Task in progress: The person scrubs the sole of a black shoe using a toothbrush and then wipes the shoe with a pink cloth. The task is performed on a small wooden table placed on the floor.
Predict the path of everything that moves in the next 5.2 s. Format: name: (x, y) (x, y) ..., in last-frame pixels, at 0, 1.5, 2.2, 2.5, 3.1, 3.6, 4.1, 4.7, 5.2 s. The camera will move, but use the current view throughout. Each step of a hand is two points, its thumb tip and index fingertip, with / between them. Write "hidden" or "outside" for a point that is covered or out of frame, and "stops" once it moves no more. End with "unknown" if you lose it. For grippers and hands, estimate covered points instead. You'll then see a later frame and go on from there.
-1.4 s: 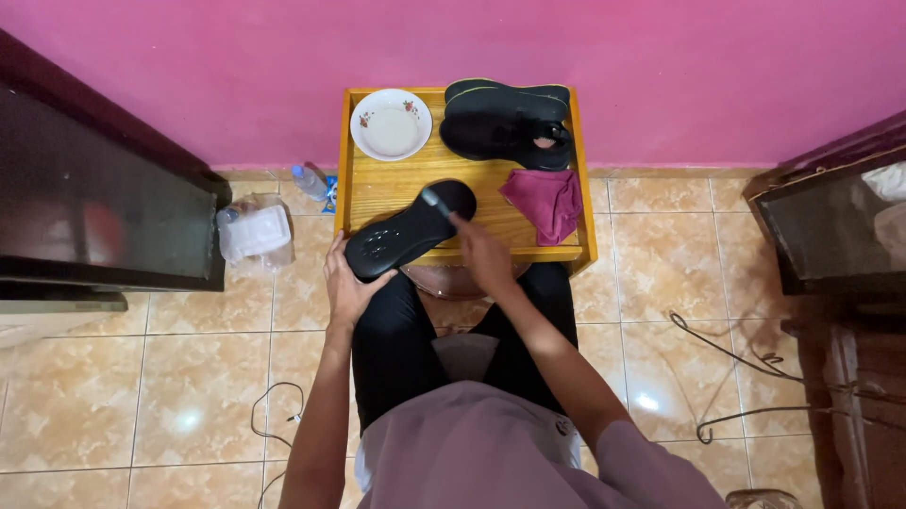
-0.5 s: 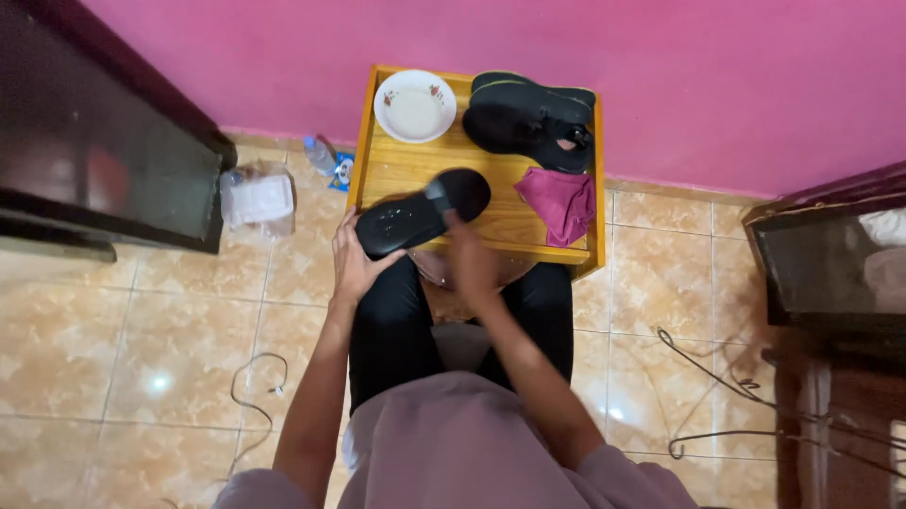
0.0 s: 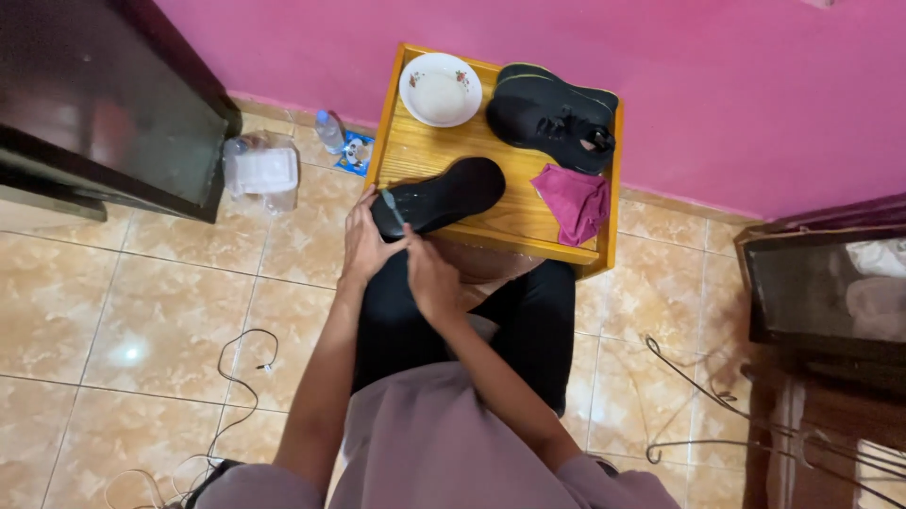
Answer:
toothbrush: (405, 226) (473, 203) (464, 218) (467, 219) (471, 225) (434, 238) (474, 219) (477, 215) (499, 203)
right hand: (413, 251)/(407, 224) (477, 223)/(473, 206) (468, 243)/(466, 219) (467, 246)/(464, 241) (473, 250)/(476, 227) (438, 255)/(451, 237) (480, 242)/(479, 224) (477, 240)/(482, 244) (504, 223)/(496, 208)

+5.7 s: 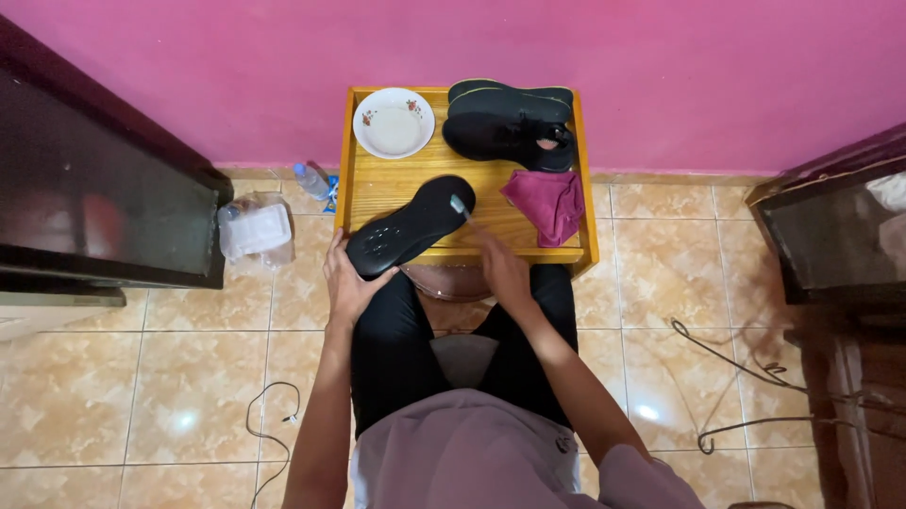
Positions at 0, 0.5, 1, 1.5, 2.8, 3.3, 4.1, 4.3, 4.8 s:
toothbrush: (473, 225) (484, 210) (479, 212) (428, 237) (387, 266) (395, 253) (388, 248) (405, 235) (385, 271)
right hand: (486, 253)/(478, 230) (484, 228)/(481, 209) (481, 225)/(482, 212) (435, 256)/(426, 240) (395, 285)/(388, 267) (400, 272)/(397, 257) (396, 268)/(390, 256) (414, 257)/(406, 236) (390, 289)/(383, 268)

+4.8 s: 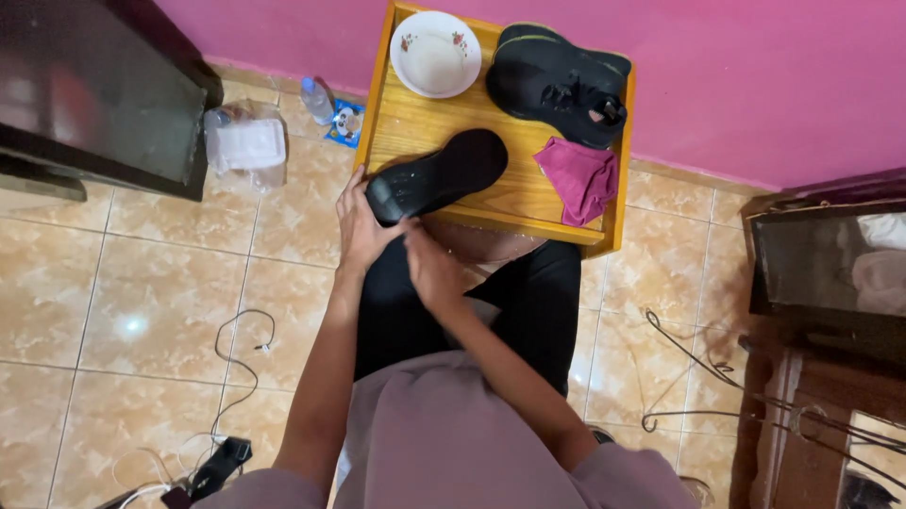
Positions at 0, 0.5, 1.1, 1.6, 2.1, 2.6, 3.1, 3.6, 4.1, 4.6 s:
toothbrush: (403, 223) (419, 210) (403, 224) (445, 210) (423, 227) (444, 215) (407, 229) (383, 226) (416, 215) (443, 210)
right hand: (405, 243)/(402, 219) (417, 240)/(422, 217) (408, 248)/(407, 223) (451, 240)/(448, 216) (433, 256)/(433, 236) (451, 245)/(449, 223) (416, 256)/(411, 236) (393, 248)/(388, 224) (431, 239)/(424, 225) (451, 240)/(451, 228)

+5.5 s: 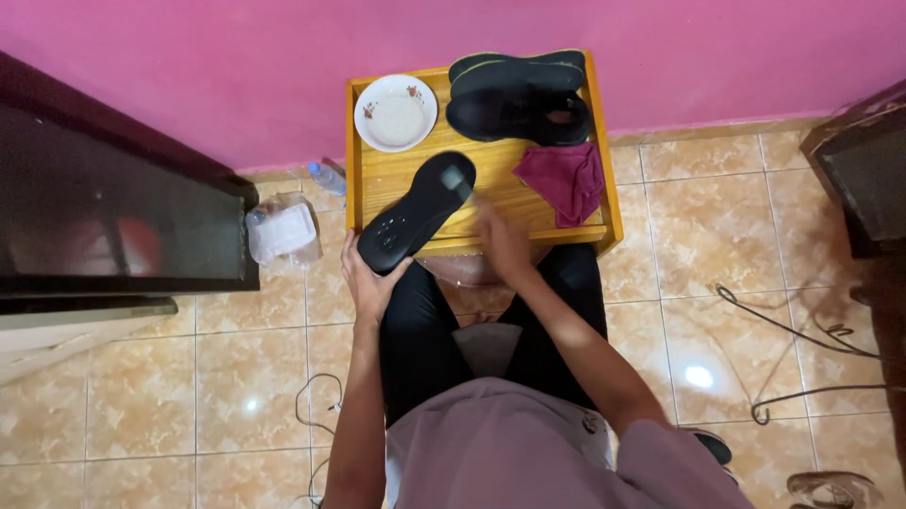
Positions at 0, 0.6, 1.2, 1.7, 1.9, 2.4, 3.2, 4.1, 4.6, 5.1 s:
toothbrush: (474, 199) (500, 199) (487, 182) (467, 184) (447, 202) (448, 216) (424, 231) (447, 233) (403, 271) (428, 252)
right hand: (477, 223)/(474, 205) (503, 205)/(502, 208) (493, 192)/(486, 184) (467, 193)/(464, 185) (454, 215)/(444, 203) (449, 239)/(456, 230) (431, 250)/(424, 232) (459, 253)/(452, 235) (422, 292)/(409, 273) (444, 276)/(434, 256)

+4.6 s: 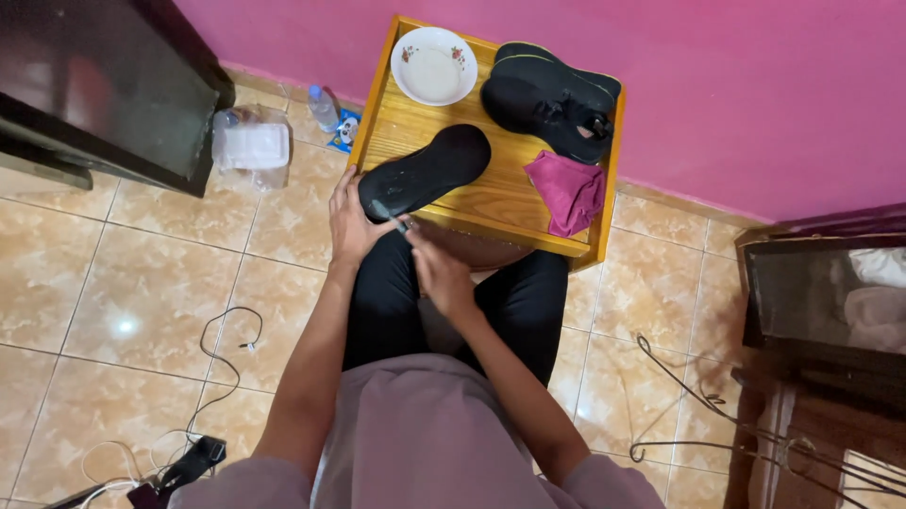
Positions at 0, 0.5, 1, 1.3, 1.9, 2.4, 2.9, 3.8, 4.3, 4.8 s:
toothbrush: (401, 228) (432, 218) (409, 233) (401, 232) (392, 242) (463, 202) (458, 208) (462, 188) (409, 223) (485, 182)
right hand: (412, 254)/(406, 232) (438, 246)/(436, 224) (424, 256)/(419, 234) (413, 259)/(406, 236) (407, 271)/(399, 249) (472, 226)/(468, 206) (467, 233)/(461, 234) (462, 219)/(463, 192) (421, 248)/(408, 229) (483, 212)/(486, 195)

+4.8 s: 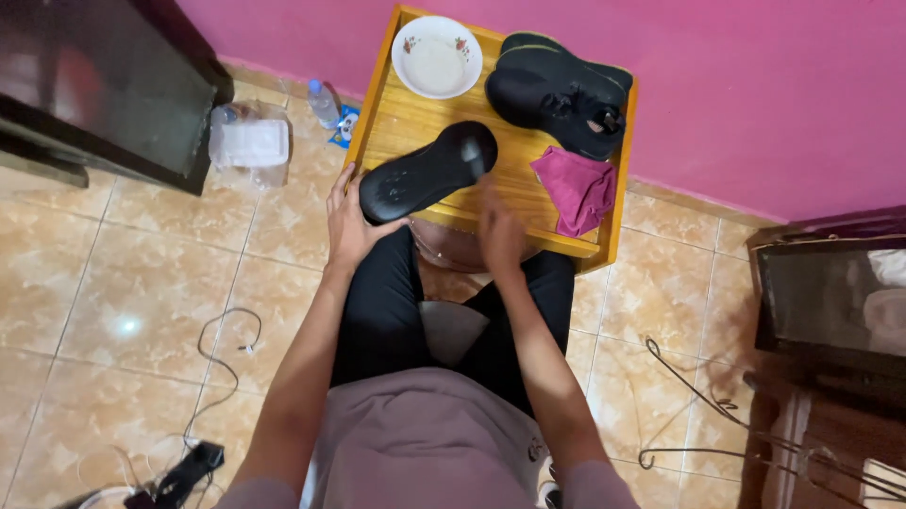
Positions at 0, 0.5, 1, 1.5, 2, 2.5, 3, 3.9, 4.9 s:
toothbrush: (481, 175) (438, 207) (472, 184) (503, 166) (489, 176) (506, 190) (502, 172) (470, 180) (477, 192)
right hand: (481, 206)/(483, 188) (456, 237)/(453, 235) (470, 208)/(476, 214) (501, 182)/(503, 189) (489, 207)/(486, 176) (510, 220)/(511, 190) (501, 195)/(503, 168) (468, 207)/(468, 180) (478, 222)/(478, 196)

